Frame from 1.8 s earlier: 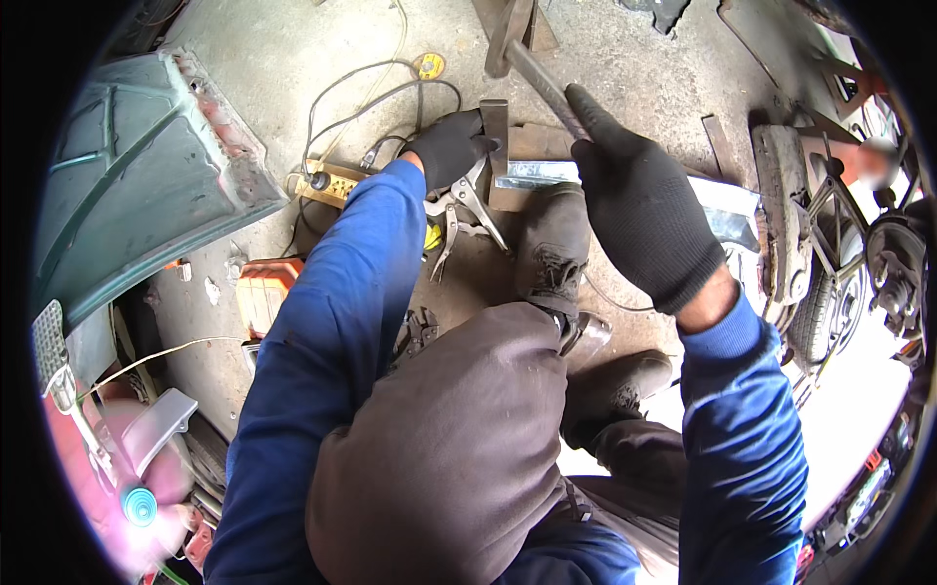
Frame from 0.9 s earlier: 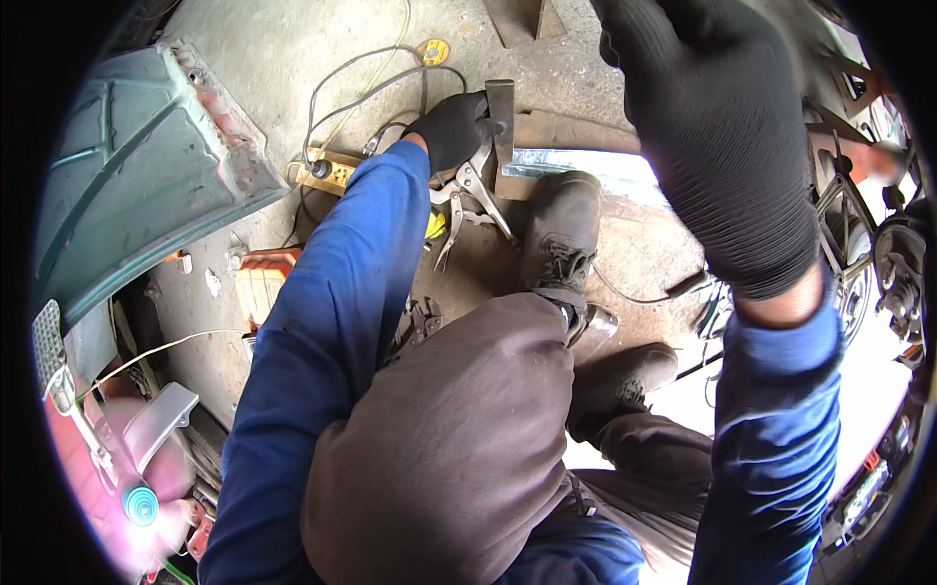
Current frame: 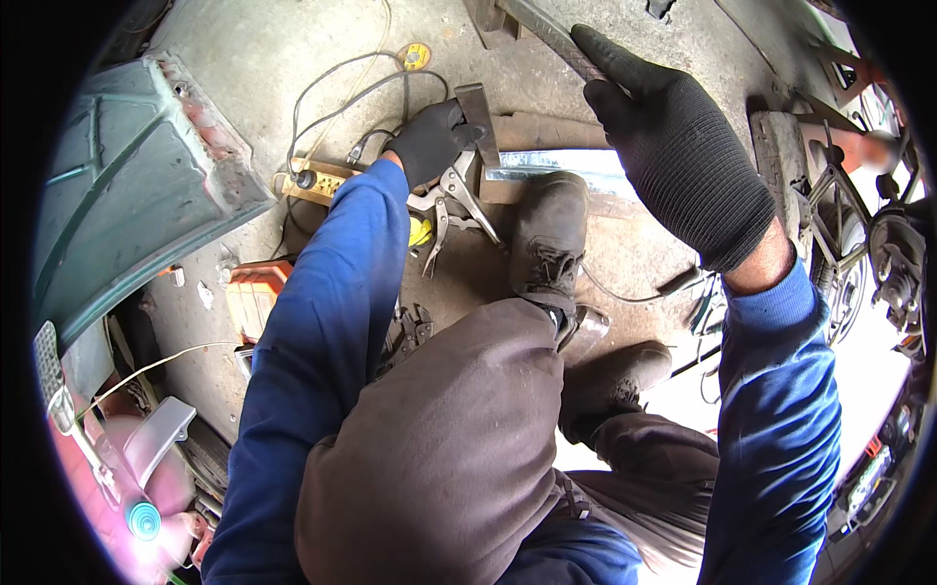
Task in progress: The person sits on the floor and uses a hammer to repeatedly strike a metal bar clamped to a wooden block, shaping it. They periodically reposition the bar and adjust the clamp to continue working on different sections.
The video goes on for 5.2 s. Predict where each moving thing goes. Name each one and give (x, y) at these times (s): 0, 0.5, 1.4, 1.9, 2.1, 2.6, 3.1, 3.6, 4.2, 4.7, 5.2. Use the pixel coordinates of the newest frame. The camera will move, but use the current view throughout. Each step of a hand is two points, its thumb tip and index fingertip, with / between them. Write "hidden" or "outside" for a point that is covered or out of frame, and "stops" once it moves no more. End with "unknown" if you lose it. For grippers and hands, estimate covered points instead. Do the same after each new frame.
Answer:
metal-handled hammer: (553, 35) (571, 17) (550, 43) (550, 54) hidden hidden hidden (628, 25) (572, 101) (588, 104) (623, 103)
short flat steel bar: (479, 124) (490, 123) (487, 127) (495, 126) (498, 128) (506, 130) (508, 128) (517, 131) (525, 132) stops
left hand: (474, 132)/(475, 129) (488, 127)/(482, 117) (490, 131)/(482, 121) (493, 133)/(490, 124) (495, 133)/(491, 122) (506, 137)/(497, 125) (507, 138)/(502, 126) (515, 139)/(510, 125) (520, 137)/(508, 124) (526, 141)/(518, 129) (525, 141)/(516, 126)
right hand: (586, 81)/(573, 35) (603, 60)/(576, 22) (591, 96)/(584, 51) (593, 102)/(573, 56) (660, 6)/outside (702, 55)/outside (683, 72)/(675, 26) (639, 112)/(631, 45) (633, 140)/(620, 88) (642, 153)/(622, 101) (663, 158)/(650, 107)

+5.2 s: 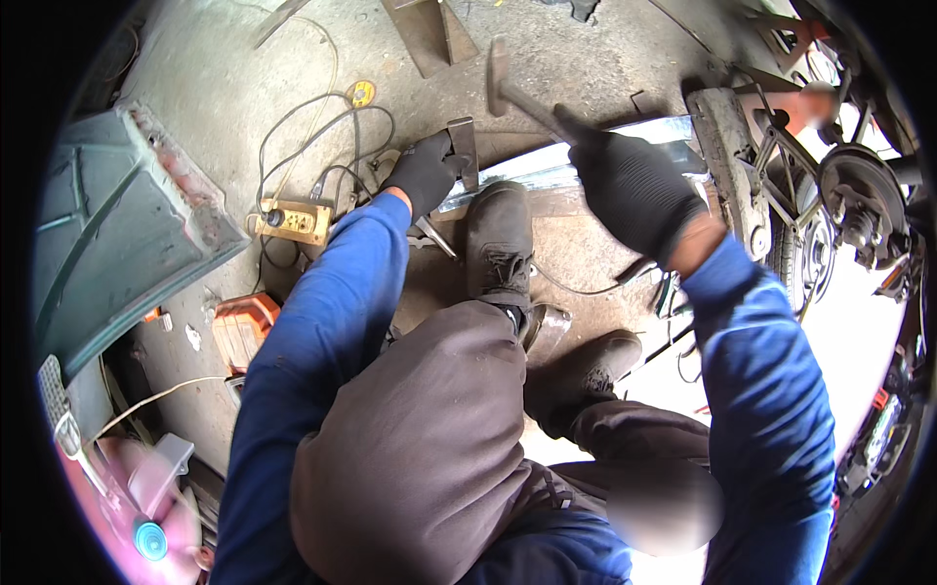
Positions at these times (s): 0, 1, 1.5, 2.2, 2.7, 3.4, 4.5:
metal-handled hammer: (533, 108) (556, 82) (546, 55) (564, 17) (559, 118) (620, 23) (679, 153)
short flat steel bar: (464, 154) (481, 152) (485, 146) (506, 143) (507, 142) (513, 140) (444, 154)
left hand: (465, 159)/(458, 146) (485, 161)/(476, 147) (490, 152)/(481, 141) (505, 150)/(494, 137) (506, 147)/(494, 135) (512, 145)/(503, 132) (451, 157)/(445, 154)
right hand: (575, 150)/(559, 107) (616, 134)/(591, 94) (602, 116)/(583, 70) (607, 123)/(591, 59) (607, 153)/(590, 90) (641, 106)/(632, 42) (675, 197)/(680, 194)

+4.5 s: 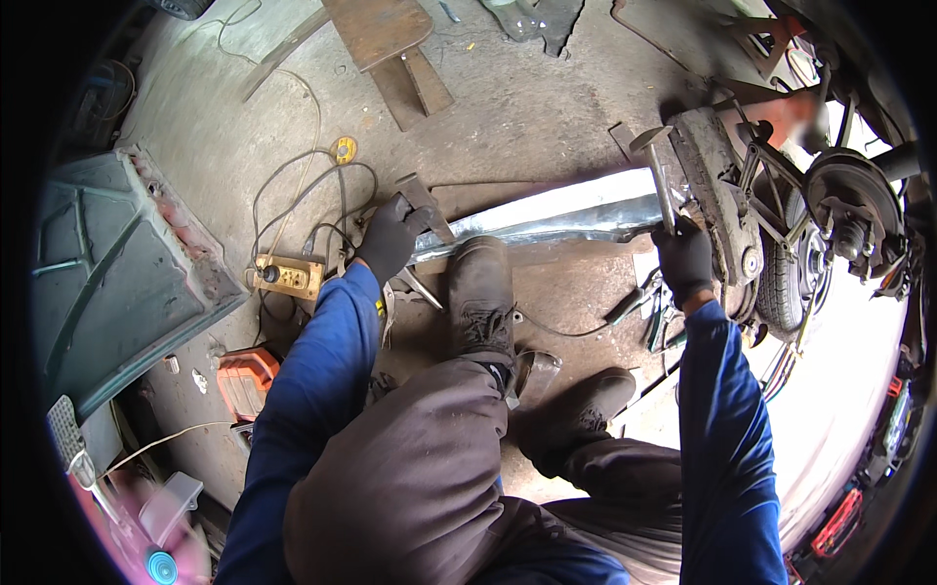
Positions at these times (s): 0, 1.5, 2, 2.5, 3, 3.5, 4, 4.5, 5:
metal-handled hammer: (660, 184) (498, 181) (508, 179) (527, 174) (536, 173) (550, 138) (597, 121) (635, 217) (692, 281)
short flat steel bar: (425, 209) (475, 194) (477, 197) (480, 197) (481, 194) (487, 192) (490, 189) (485, 188) (481, 110)
left hand: (431, 212)/(426, 209) (471, 201)/(465, 189) (474, 201)/(468, 191) (476, 199)/(470, 190) (483, 196)/(475, 187) (490, 201)/(481, 192) (492, 195)/(486, 190) (487, 192)/(477, 185) (485, 119)/(472, 117)
right hand: (658, 230)/(665, 226) (546, 219)/(532, 155) (557, 232)/(533, 171) (570, 227)/(549, 172) (580, 229)/(564, 164) (610, 214)/(596, 160) (640, 200)/(630, 153) (655, 299)/(666, 243) (696, 367)/(694, 349)

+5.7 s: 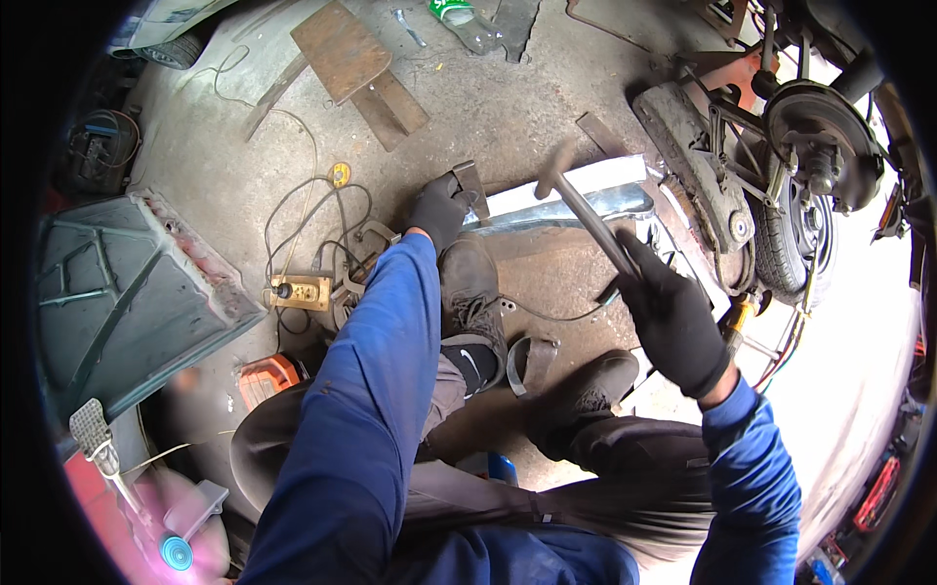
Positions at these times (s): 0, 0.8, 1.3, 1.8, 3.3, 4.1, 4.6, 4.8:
metal-handled hammer: (586, 214) (514, 125) (528, 170) (497, 118) (609, 320) (603, 319) (604, 316) (605, 286)
short flat steel bar: (473, 190) (492, 191) (475, 186) (485, 183) (455, 154) (474, 205) (469, 176) (476, 179)
left hand: (471, 195)/(467, 188) (495, 190)/(485, 183) (478, 187)/(469, 182) (487, 187)/(478, 182) (480, 141)/(472, 141) (464, 214)/(469, 202) (484, 156)/(478, 158) (488, 174)/(486, 168)
right hand: (625, 281)/(625, 232) (570, 174)/(553, 140) (576, 210)/(552, 172) (559, 173)/(537, 129) (630, 343)/(638, 344) (625, 342)/(634, 340) (627, 342)/(634, 339) (639, 335)/(638, 319)

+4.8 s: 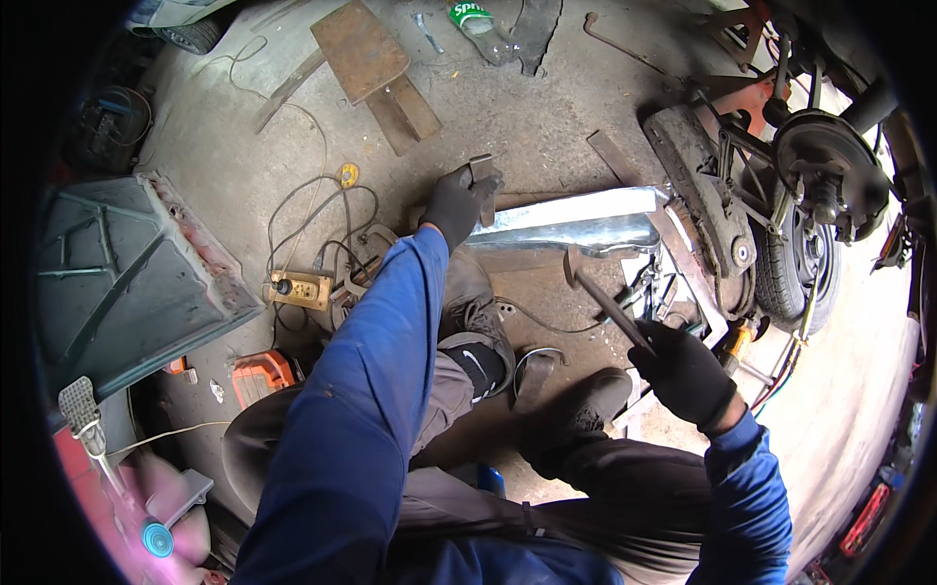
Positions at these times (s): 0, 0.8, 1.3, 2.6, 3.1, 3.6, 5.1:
metal-handled hammer: (606, 304) (536, 194) (549, 187) (555, 199) (576, 198) (602, 185) (686, 114)
short flat steel bar: (485, 190) (487, 210) (497, 210) (518, 216) (522, 215) (520, 212) (557, 226)
left hand: (497, 185)/(495, 179) (493, 213)/(487, 206) (504, 213)/(492, 207) (518, 209)/(504, 202) (527, 214)/(515, 204) (527, 212)/(517, 204) (556, 226)/(541, 217)
right hand: (637, 355)/(638, 339) (558, 236)/(561, 200) (574, 231)/(575, 193) (586, 234)/(586, 190) (602, 243)/(600, 194) (630, 242)/(630, 199) (678, 233)/(700, 174)

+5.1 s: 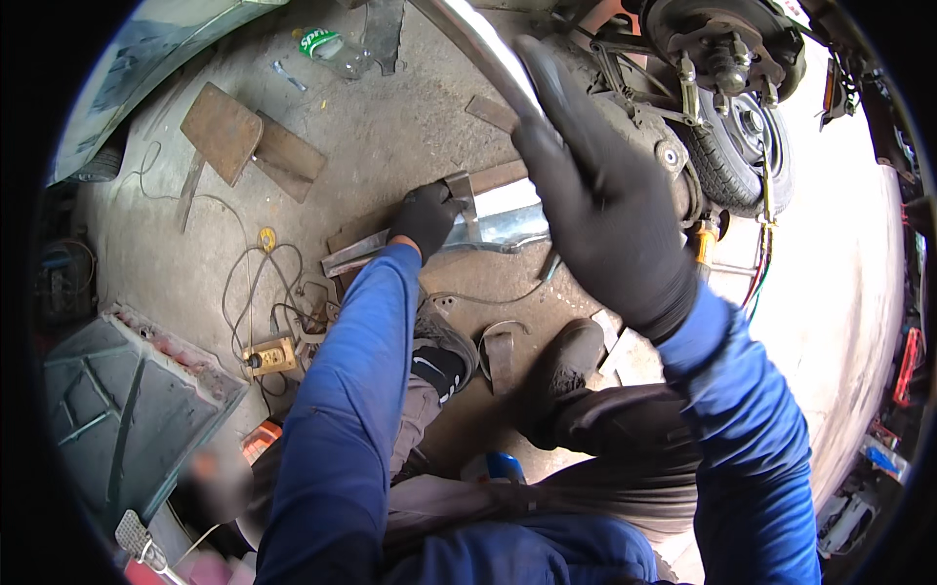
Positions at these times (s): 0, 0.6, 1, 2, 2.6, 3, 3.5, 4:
metal-handled hammer: (486, 53) (530, 197) (603, 215) (582, 246) (531, 241) (518, 251) (517, 253) (489, 259)
short flat steel bar: (464, 206) (480, 202) (305, 225) (385, 231) (347, 244) (358, 228) (384, 227) (379, 222)
shiny tapered sheet-metal panel: (477, 221) (477, 221) (477, 221) (465, 231) (418, 229) (401, 233) (401, 233) (407, 243)
left hand: (461, 207)/(447, 203) (480, 199)/(466, 196) (300, 232)/(299, 227) (383, 238)/(379, 221) (350, 243)/(339, 239) (351, 202)/(357, 202) (383, 224)/(377, 211) (386, 230)/(379, 220)
right hand: (533, 180)/(533, 106) (560, 237)/(558, 191) (614, 275)/(618, 266) (599, 294)/(608, 283) (552, 294)/(562, 277) (540, 300)/(549, 283) (535, 301)/(544, 283) (509, 304)/(518, 284)

